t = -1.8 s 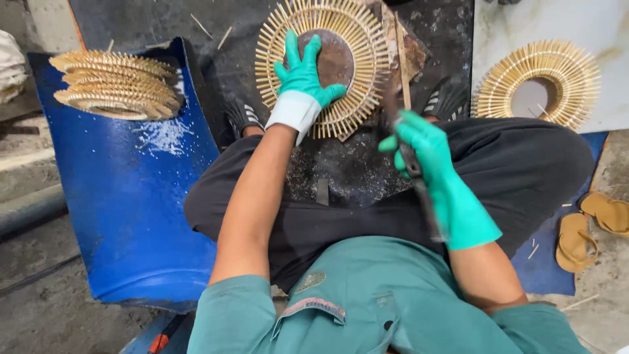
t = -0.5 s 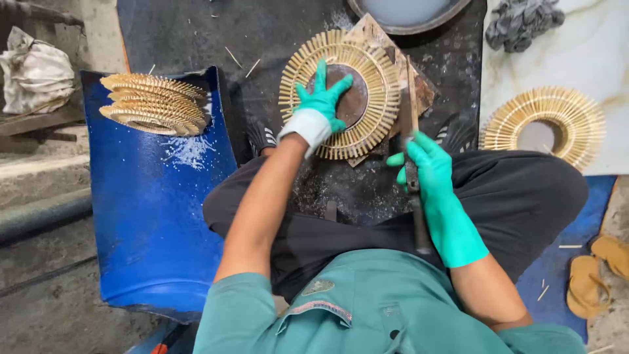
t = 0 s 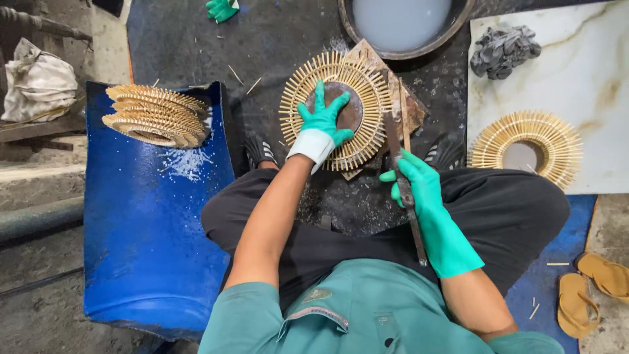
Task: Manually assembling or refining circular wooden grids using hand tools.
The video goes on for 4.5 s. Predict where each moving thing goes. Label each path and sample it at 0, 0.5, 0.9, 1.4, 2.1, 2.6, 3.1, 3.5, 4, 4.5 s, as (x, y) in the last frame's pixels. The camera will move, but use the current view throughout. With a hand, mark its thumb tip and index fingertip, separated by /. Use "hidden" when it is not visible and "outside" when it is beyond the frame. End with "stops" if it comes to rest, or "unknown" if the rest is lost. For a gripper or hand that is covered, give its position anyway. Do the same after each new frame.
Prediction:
long dark metal blade: (405, 187) (409, 194) (407, 181) (406, 180) (409, 184) (404, 186) (405, 182) (404, 182) (423, 176) (481, 149)
left hand: (352, 138)/(349, 96) (346, 142)/(349, 102) (356, 130)/(333, 88) (354, 137)/(345, 92) (352, 138)/(353, 102) (354, 136)/(353, 112) (351, 137)/(338, 100) (352, 139)/(342, 100) (350, 141)/(344, 102) (347, 132)/(328, 89)
right hand: (402, 161)/(397, 150) (406, 161)/(401, 149) (408, 155)/(404, 140) (409, 156)/(405, 143) (407, 158)/(401, 146) (405, 160)/(401, 149) (407, 156)/(402, 145) (406, 155)/(403, 143) (424, 138)/(426, 125) (412, 131)/(405, 129)

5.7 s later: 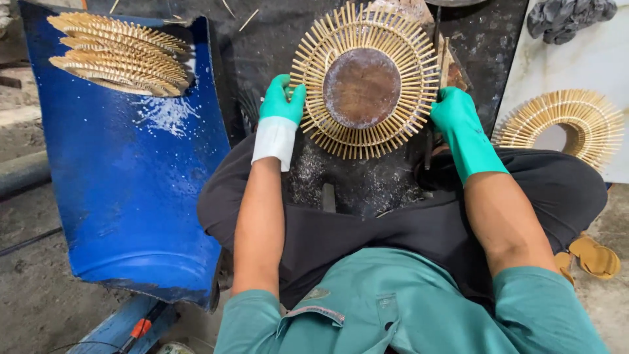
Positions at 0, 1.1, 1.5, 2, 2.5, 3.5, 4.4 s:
circular bamboo spoke grid on a round brown core: (363, 85) (361, 79) (362, 77) (363, 80) (367, 83) (381, 101) (387, 96)
left hand: (303, 89)/(291, 77) (368, 107)/(344, 53) (368, 103)/(342, 53) (363, 106)/(350, 55) (369, 91)/(344, 39) (401, 34)/(400, 26) (377, 97)/(342, 42)
right hand: (425, 102)/(432, 104) (441, 96)/(454, 91) (420, 125)/(430, 127) (407, 142)/(417, 137) (432, 94)/(437, 101) (411, 51)/(429, 55) (418, 42)/(443, 43)

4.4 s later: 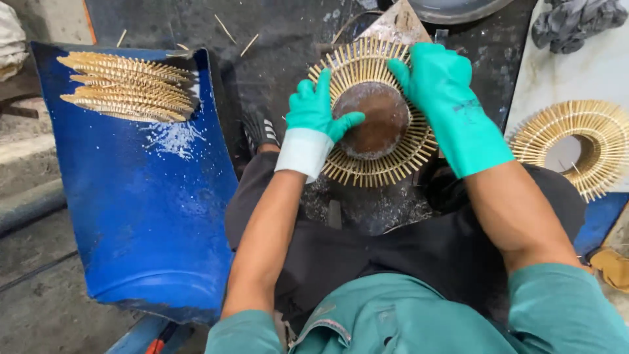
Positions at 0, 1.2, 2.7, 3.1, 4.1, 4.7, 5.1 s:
left hand: (359, 118)/(321, 67) (358, 121)/(325, 64) (372, 116)/(334, 55) (369, 121)/(333, 58) (354, 135)/(328, 56) (333, 122)/(314, 80) (346, 122)/(307, 64)
right hand: (397, 62)/(422, 60) (414, 58)/(441, 66) (391, 50)/(412, 44) (397, 72)/(422, 72) (393, 53)/(417, 56) (443, 16)/(455, 14) (416, 46)/(435, 47)

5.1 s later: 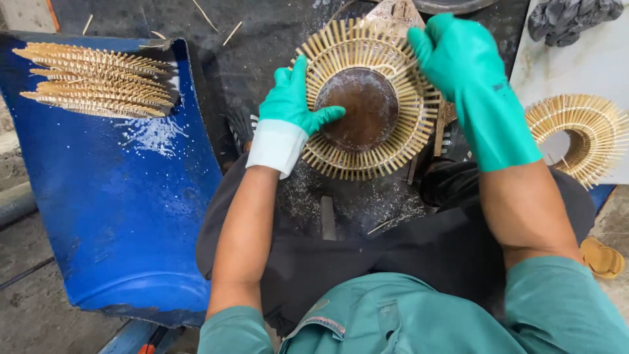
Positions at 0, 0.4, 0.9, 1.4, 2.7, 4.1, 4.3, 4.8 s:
circular bamboo spoke grid on a round brown core: (362, 102) (355, 106) (355, 107) (354, 98) (340, 88) (333, 87) (332, 83) (333, 81)
long dark metal blade: (424, 103) (424, 103) (424, 103) (424, 103) (424, 103) (440, 81) (466, 71) (445, 77)
flat bamboo stick: (441, 112) (441, 112) (441, 112) hidden (428, 88) (426, 137) (463, 110) (445, 110)
left hand: (340, 117)/(298, 55) (339, 104)/(302, 50) (346, 121)/(307, 54) (346, 118)/(299, 56) (347, 124)/(320, 75) (362, 101)/(351, 77) (354, 117)/(311, 58) (346, 121)/(320, 55)
right hand: (413, 37)/(431, 38) (425, 40)/(440, 39) (381, 50)/(410, 48) (390, 50)/(417, 49) (401, 124)/(437, 91) (415, 97)/(416, 92) (440, 88)/(451, 88) (426, 96)/(442, 93)

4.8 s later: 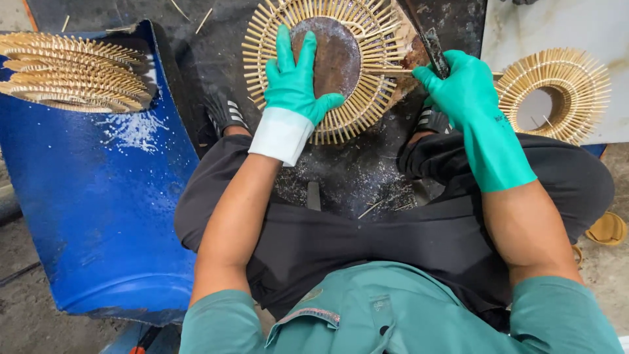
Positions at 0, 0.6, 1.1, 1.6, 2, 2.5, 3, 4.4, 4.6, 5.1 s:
circular bamboo spoke grid on a round brown core: (321, 62) (330, 64) (333, 68) (335, 66) (335, 66) (333, 65) (330, 65) stops
long dark metal blade: (434, 51) (442, 54) (456, 50) (444, 52) (446, 48) (529, 116) (497, 125) (451, 65) (453, 69) (448, 61)
flat bamboo stick: (433, 73) (441, 68) (450, 66) (444, 74) (445, 66) (451, 92) (412, 108) (438, 74) (439, 79) (436, 69)
left hand: (338, 103)/(308, 35) (344, 105)/(321, 36) (341, 113)/(335, 49) (343, 110)/(331, 40) (346, 112)/(330, 43) (348, 103)/(332, 39) (343, 104)/(337, 43) (340, 111)/(332, 50) (332, 115)/(333, 57) (342, 106)/(327, 42)
right hand: (416, 71)/(432, 68) (426, 66)/(440, 63) (433, 65)/(444, 65) (428, 71)/(439, 70) (430, 64)/(440, 64) (453, 93)/(448, 82) (414, 113)/(410, 101) (427, 67)/(439, 70) (431, 70)/(443, 72) (423, 64)/(437, 67)

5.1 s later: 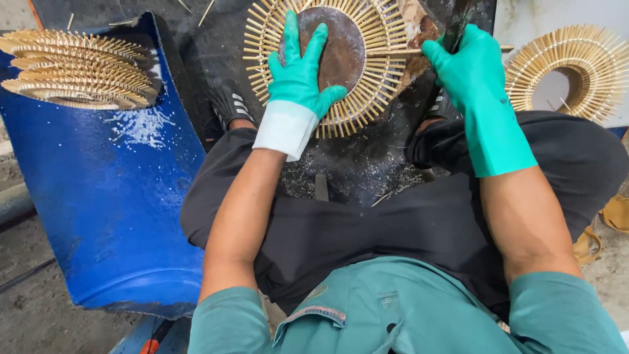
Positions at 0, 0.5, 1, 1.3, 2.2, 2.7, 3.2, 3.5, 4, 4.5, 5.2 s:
circular bamboo spoke grid on a round brown core: (324, 54) (323, 53) (322, 52) (322, 55) (321, 55) (322, 53) (330, 53) (330, 54) (332, 45) (333, 51) (338, 53)
long dark metal blade: (452, 41) (450, 40) (509, 42) (516, 67) (479, 52) (453, 52) (480, 44) (463, 44) (414, 168) (418, 162) (485, 47)
flat bamboo stick: (439, 51) (438, 51) (415, 55) (425, 68) (441, 60) (436, 69) (464, 50) (449, 55) (403, 170) (411, 166) (474, 53)
left hand: (341, 95)/(322, 27) (342, 89)/(328, 25) (340, 85)/(332, 25) (340, 87)/(332, 26) (339, 91)/(334, 30) (338, 93)/(330, 27) (345, 91)/(329, 24) (346, 96)/(336, 27) (358, 68)/(316, 11) (351, 87)/(336, 22) (352, 93)/(334, 21)
right hand: (425, 46)/(441, 49) (423, 44)/(440, 47) (425, 45)/(426, 39) (424, 54)/(426, 44) (441, 53)/(445, 54) (422, 63)/(446, 63) (450, 41)/(460, 47) (438, 49)/(459, 44) (407, 158)/(407, 135) (407, 152)/(406, 129) (455, 49)/(481, 43)

